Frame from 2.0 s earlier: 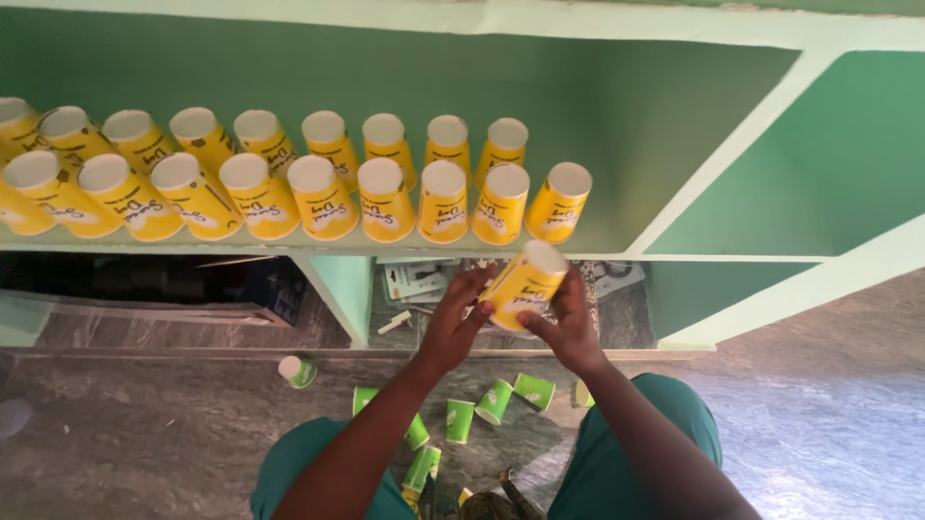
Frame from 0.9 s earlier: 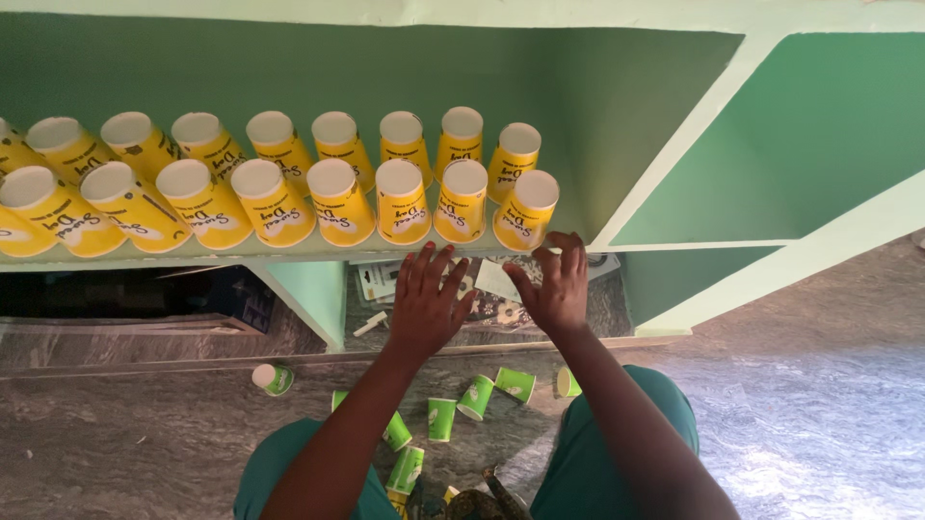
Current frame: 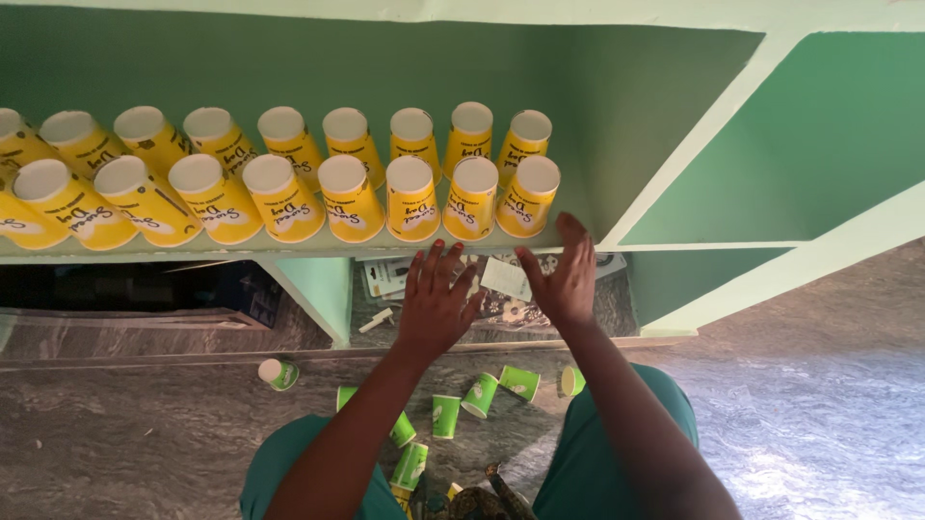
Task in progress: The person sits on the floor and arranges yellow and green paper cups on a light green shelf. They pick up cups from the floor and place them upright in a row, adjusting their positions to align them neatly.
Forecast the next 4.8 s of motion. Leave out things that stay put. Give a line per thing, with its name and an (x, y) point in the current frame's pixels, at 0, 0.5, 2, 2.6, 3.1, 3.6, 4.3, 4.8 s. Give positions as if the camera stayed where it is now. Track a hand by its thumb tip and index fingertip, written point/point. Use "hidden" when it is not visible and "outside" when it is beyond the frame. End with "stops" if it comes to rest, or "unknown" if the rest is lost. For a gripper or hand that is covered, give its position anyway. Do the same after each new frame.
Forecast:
yellow paper cup: (529, 196) (531, 200) (559, 206) stops
green paper cup: (345, 397) (345, 397) (345, 397) (345, 397) (346, 388) (336, 386) (284, 346) (179, 338)
left hand: (481, 294)/(470, 269) (479, 295)/(468, 271) (398, 352)/(397, 347) (348, 387)/(335, 377) (318, 391)/(313, 384) (314, 399)/(300, 391) (311, 384)/(271, 324) (236, 346)/(189, 320)
right hand: (517, 249)/(562, 217) (516, 225)/(571, 180) (475, 332)/(480, 324) (420, 393)/(426, 387) (368, 413)/(368, 408) (351, 407)/(354, 398) (333, 330)/(331, 322) (275, 328)/(275, 312)

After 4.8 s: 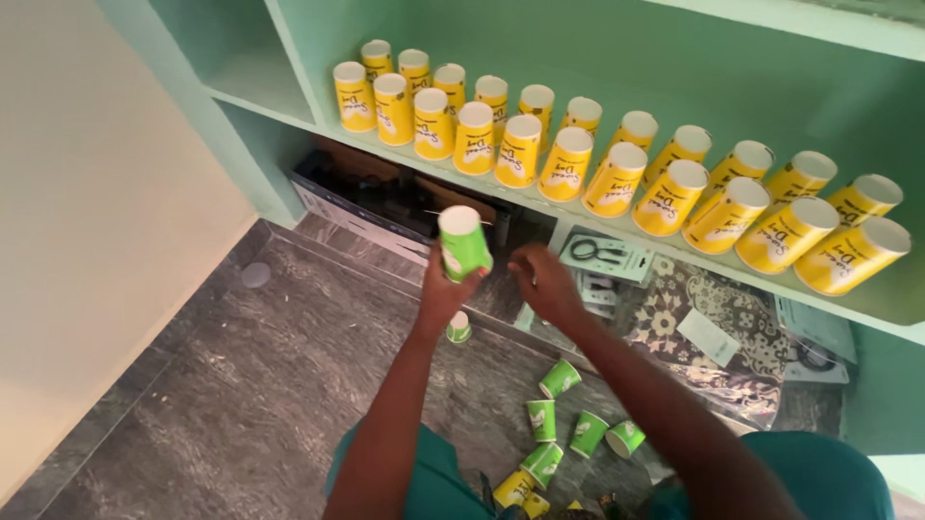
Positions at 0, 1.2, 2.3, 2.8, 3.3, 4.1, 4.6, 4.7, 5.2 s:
green paper cup: (464, 243) (379, 243) (325, 123) (341, 103) (363, 94) stops
left hand: (482, 270)/(456, 237) (417, 261)/(367, 245) (350, 151)/(300, 137) (357, 141)/(316, 129) (365, 146)/(329, 137) (408, 201)/(388, 189) (490, 296)/(482, 264) (485, 291)/(478, 258) (495, 292)/(486, 259)
right hand: (514, 270)/(518, 258) (522, 235)/(512, 223) (527, 241)/(523, 230) (524, 239)/(517, 228) (524, 235)/(518, 226) (518, 235)/(515, 225) (527, 238)/(526, 227) (531, 237)/(529, 228) (588, 254)/(565, 231)

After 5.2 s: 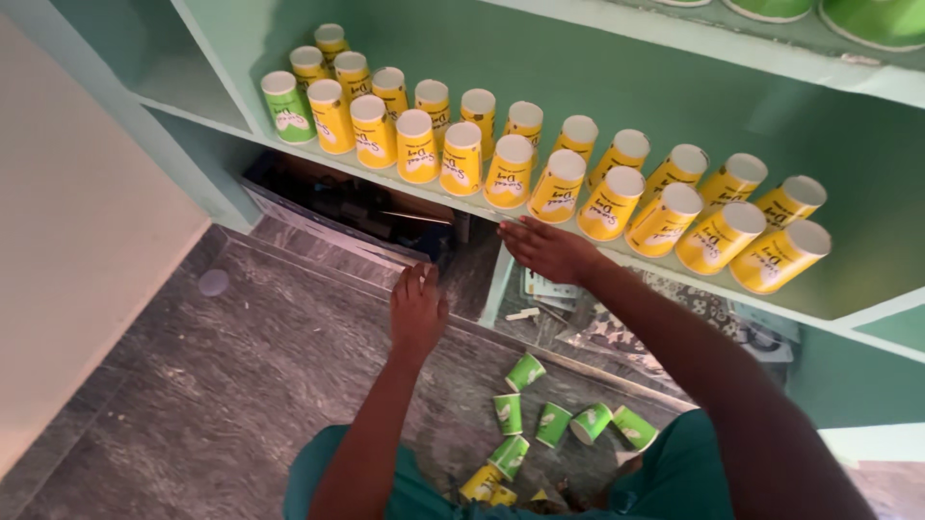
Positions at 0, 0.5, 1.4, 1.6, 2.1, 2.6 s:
left hand: (443, 300)/(432, 268) (450, 310)/(437, 280) (417, 336)/(415, 309) (428, 325)/(428, 302) (422, 330)/(421, 318) (414, 312)/(397, 294)
right hand: (533, 258)/(509, 237) (508, 270)/(497, 258) (498, 273)/(498, 265) (499, 270)/(505, 267) (492, 267)/(489, 260) (494, 276)/(486, 269)

